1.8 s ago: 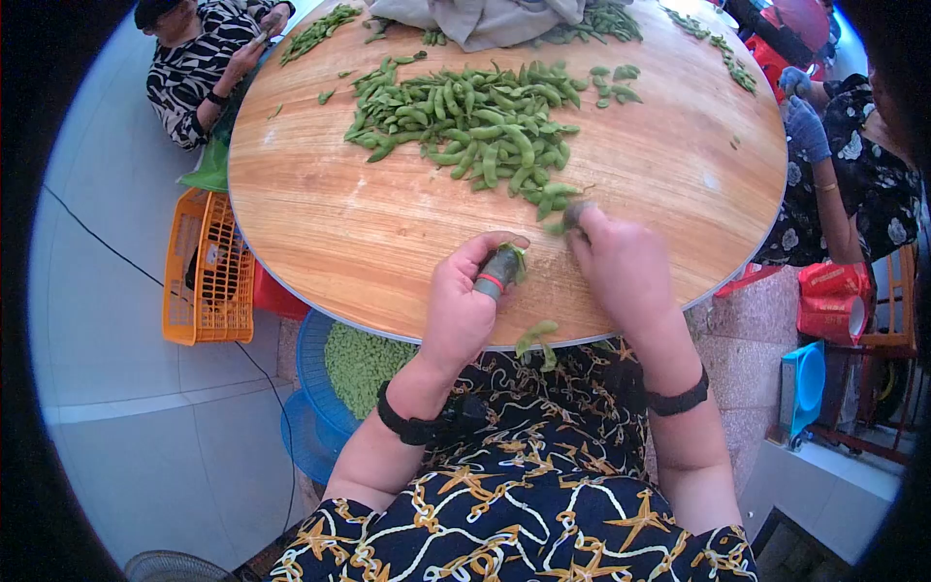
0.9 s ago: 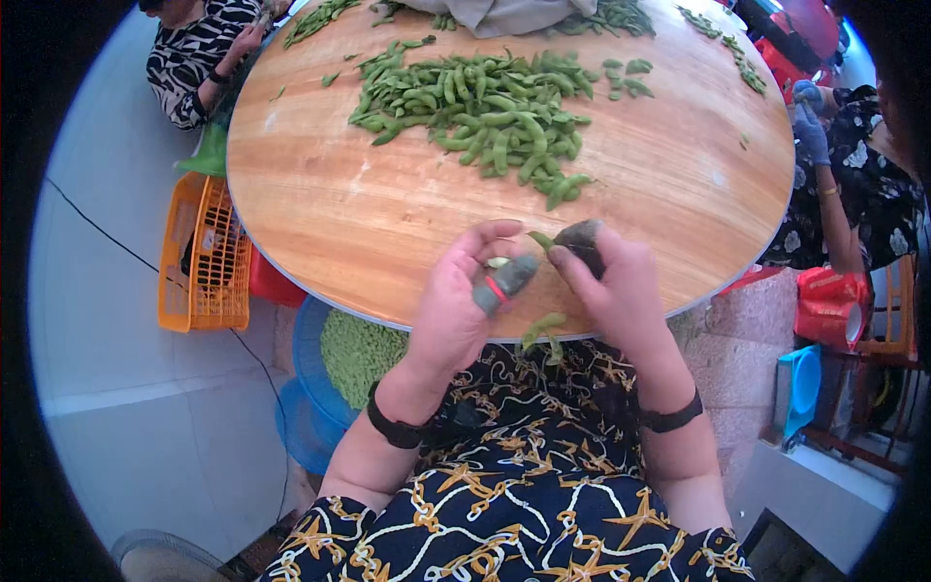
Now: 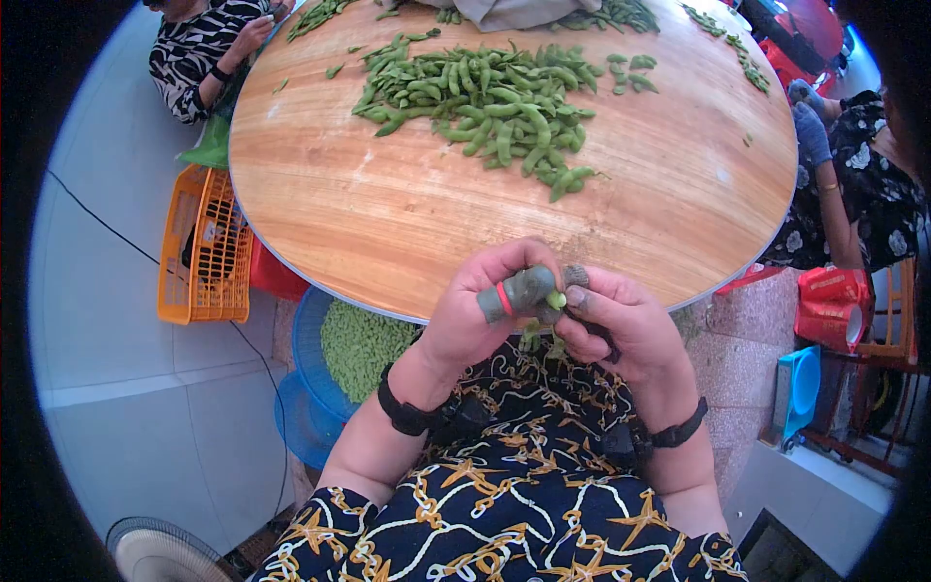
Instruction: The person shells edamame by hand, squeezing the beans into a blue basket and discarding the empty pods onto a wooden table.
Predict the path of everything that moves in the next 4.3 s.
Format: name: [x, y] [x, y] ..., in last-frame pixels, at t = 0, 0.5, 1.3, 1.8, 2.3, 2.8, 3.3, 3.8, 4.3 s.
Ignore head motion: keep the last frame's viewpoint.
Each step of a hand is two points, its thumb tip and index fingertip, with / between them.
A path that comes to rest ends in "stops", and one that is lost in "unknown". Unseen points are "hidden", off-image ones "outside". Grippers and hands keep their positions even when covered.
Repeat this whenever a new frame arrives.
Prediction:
green edamame pod: [556, 300] [557, 265] [565, 250] hidden hidden hidden hidden hidden hidden
green edamame pod: hidden hidden hidden hidden [589, 188] [573, 228] [550, 260] [545, 303] hidden
left hand: [543, 283]/[553, 278] [558, 288]/[559, 246] [557, 269]/[551, 251] [470, 217]/[494, 221] [515, 237]/[526, 227] [553, 250]/[561, 216] [537, 245]/[532, 240] [523, 270]/[541, 272] [540, 269]/[541, 255]
right hand: [571, 292]/[562, 308] [574, 276]/[570, 291] [578, 260]/[573, 257] [565, 358]/[567, 338] [596, 203]/[610, 202] [583, 245]/[581, 260] [569, 273]/[560, 295] [566, 292]/[563, 318] [565, 240]/[576, 233]

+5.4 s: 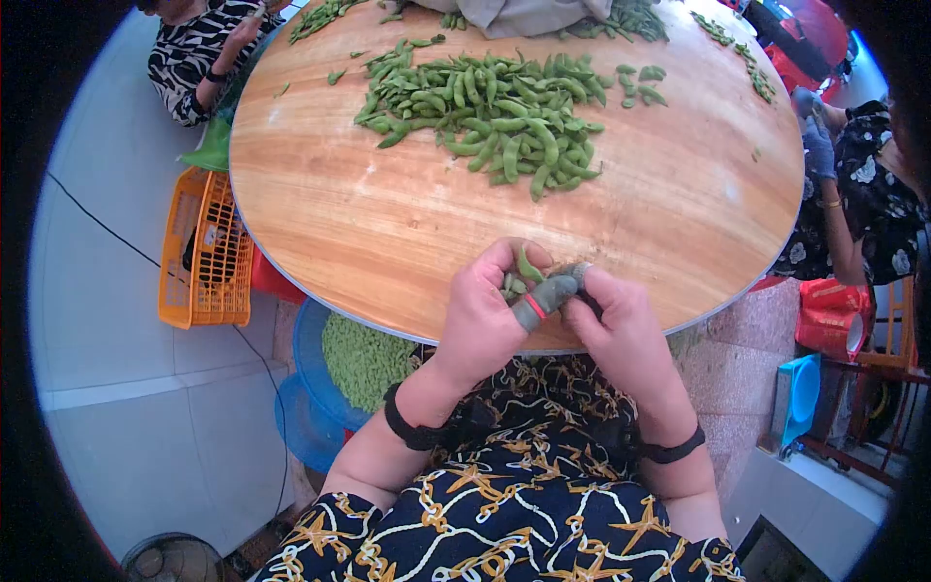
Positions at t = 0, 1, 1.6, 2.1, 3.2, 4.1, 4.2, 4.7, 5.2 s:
green edamame pod: [528, 269] [572, 317] [525, 440] hidden hidden hidden hidden hidden hidden
green edamame pod: hidden hidden hidden [561, 214] [556, 277] [549, 266] [545, 261] [545, 313] [557, 412]
left hand: [563, 292]/[548, 267] [551, 304]/[566, 254] [497, 242]/[505, 241] [545, 282]/[555, 249] [545, 264]/[535, 258] [545, 261]/[553, 230] [553, 274]/[557, 234] [546, 311]/[549, 292] [480, 251]/[480, 234]
right hand: [571, 299]/[575, 299] [567, 288]/[566, 291] [549, 388]/[545, 372] [592, 234]/[612, 226] [587, 288]/[571, 306] [578, 257]/[565, 265] [577, 248]/[567, 252] [567, 267]/[563, 272] [562, 308]/[555, 307]

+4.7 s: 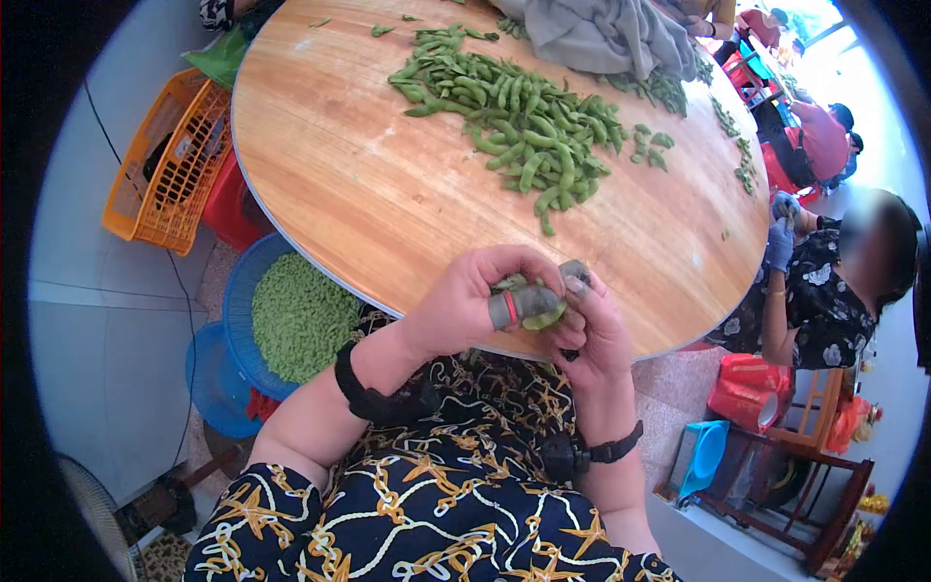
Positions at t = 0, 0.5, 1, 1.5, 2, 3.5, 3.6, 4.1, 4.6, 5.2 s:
green edamame pod: [544, 316] [546, 406] hidden hidden hidden hidden hidden hidden hidden hidden
green edamame pod: [545, 224] [545, 224] [547, 250] [550, 290] [551, 294] hidden hidden hidden hidden hidden
green edamame pod: hidden hidden hidden hidden hidden [561, 283] [558, 284] [558, 313] [563, 295] hidden
left hand: [552, 314]/[557, 297] [497, 244]/[500, 229] [520, 257]/[528, 240] [538, 278]/[539, 264] [541, 286]/[548, 276] [552, 284]/[553, 271] [546, 284]/[548, 271] [550, 309]/[554, 301] [550, 307]/[562, 287] [540, 339]/[576, 308]
right hand: [572, 281]/[566, 285] [571, 313]/[562, 312] [547, 262]/[557, 252] [566, 293]/[552, 313] [556, 292]/[545, 308] [572, 307]/[564, 318] [576, 313]/[562, 331] [569, 325]/[561, 341] [567, 314]/[555, 329] [574, 307]/[565, 312]

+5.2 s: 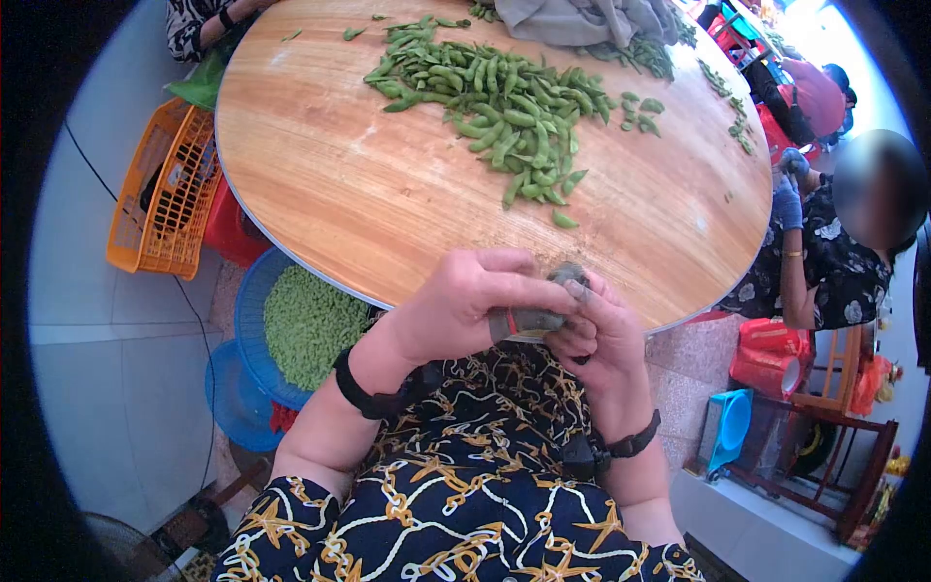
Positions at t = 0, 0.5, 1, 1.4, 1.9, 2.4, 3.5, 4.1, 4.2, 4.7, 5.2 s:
short green edamame pod: [564, 220] [566, 220] [575, 233] [571, 246] [575, 293] [538, 292] [522, 326] stops
green edamame pod: hidden hidden hidden hidden hidden hidden [548, 190] [534, 237] [543, 243] [545, 244] [559, 254]
left hand: [539, 321]/[573, 284] [285, 269]/[279, 248] [349, 185]/[340, 142] [477, 126]/[468, 84] [575, 300]/[580, 284] [537, 274]/[538, 268] [544, 271]/[559, 253] [532, 242]/[538, 233] [536, 244]/[538, 234] [558, 269]/[554, 232] [551, 282]/[570, 230]
right hand: [572, 284]/[562, 290] [576, 232]/[587, 222] [578, 245]/[589, 239] [579, 261]/[586, 253] [590, 291]/[586, 303] [556, 289]/[544, 307] [561, 209]/[583, 213] [564, 267]/[552, 289] [564, 264]/[550, 284] [565, 272]/[558, 284] [570, 265]/[579, 254]

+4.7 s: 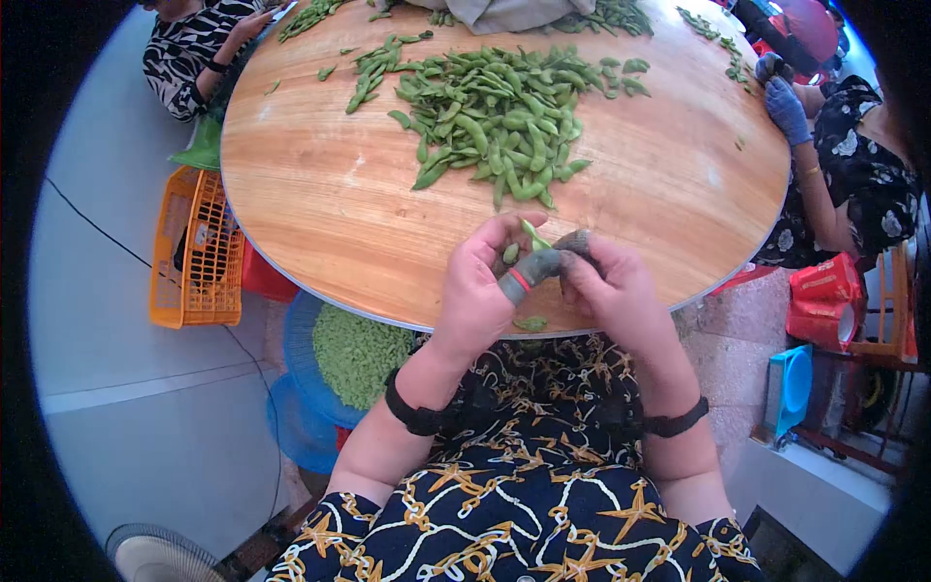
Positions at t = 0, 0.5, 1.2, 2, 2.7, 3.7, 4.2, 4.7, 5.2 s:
green edamame pod: [535, 237] [552, 244] [548, 286] hidden hidden hidden hidden hidden hidden
green edamame pod: hidden hidden hidden hidden [551, 220] [542, 252] [529, 241] [541, 250] hidden
left hand: [552, 260]/[542, 223] [552, 273]/[560, 217] [548, 265]/[548, 208] [517, 306]/[521, 290] [492, 265]/[494, 268] [532, 242]/[532, 228] [557, 259]/[550, 242] [539, 252]/[537, 211] [469, 237]/[480, 219]
right hand: [562, 261]/[559, 275] [564, 253]/[572, 240] [564, 231]/[560, 230] [562, 374]/[546, 336] [570, 231]/[583, 233] [568, 254]/[553, 276] [553, 254]/[547, 264] [558, 231]/[549, 238] [564, 282]/[576, 275]

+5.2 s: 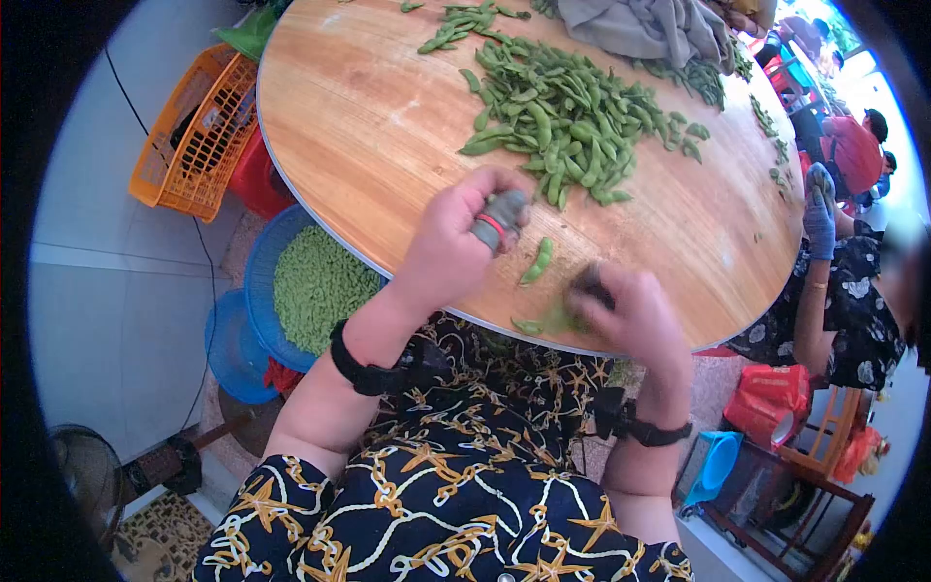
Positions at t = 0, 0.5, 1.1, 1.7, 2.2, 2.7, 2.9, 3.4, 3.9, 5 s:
green edamame pod: [538, 262] [547, 226] [547, 242] [548, 234] [570, 245] [556, 278] [550, 317] [550, 367] hidden hidden
green edamame pod: hidden hidden hidden hidden hidden hidden hidden hidden [567, 218] [542, 242]
left hand: [513, 222]/[531, 209] [507, 218]/[510, 194] [557, 244]/[558, 241] [581, 260]/[569, 254] [565, 271]/[586, 214] [556, 298]/[577, 215] [556, 298]/[570, 256] [508, 236]/[513, 220] [531, 242]/[542, 228] [538, 260]/[539, 235]
right hand: [576, 298]/[587, 296] [565, 251]/[567, 237] [577, 272]/[564, 303] [562, 273]/[555, 287] [583, 252]/[581, 249] [570, 266]/[562, 262] [583, 263]/[572, 268] [562, 324]/[557, 327] [576, 230]/[591, 224] [557, 252]/[545, 269]

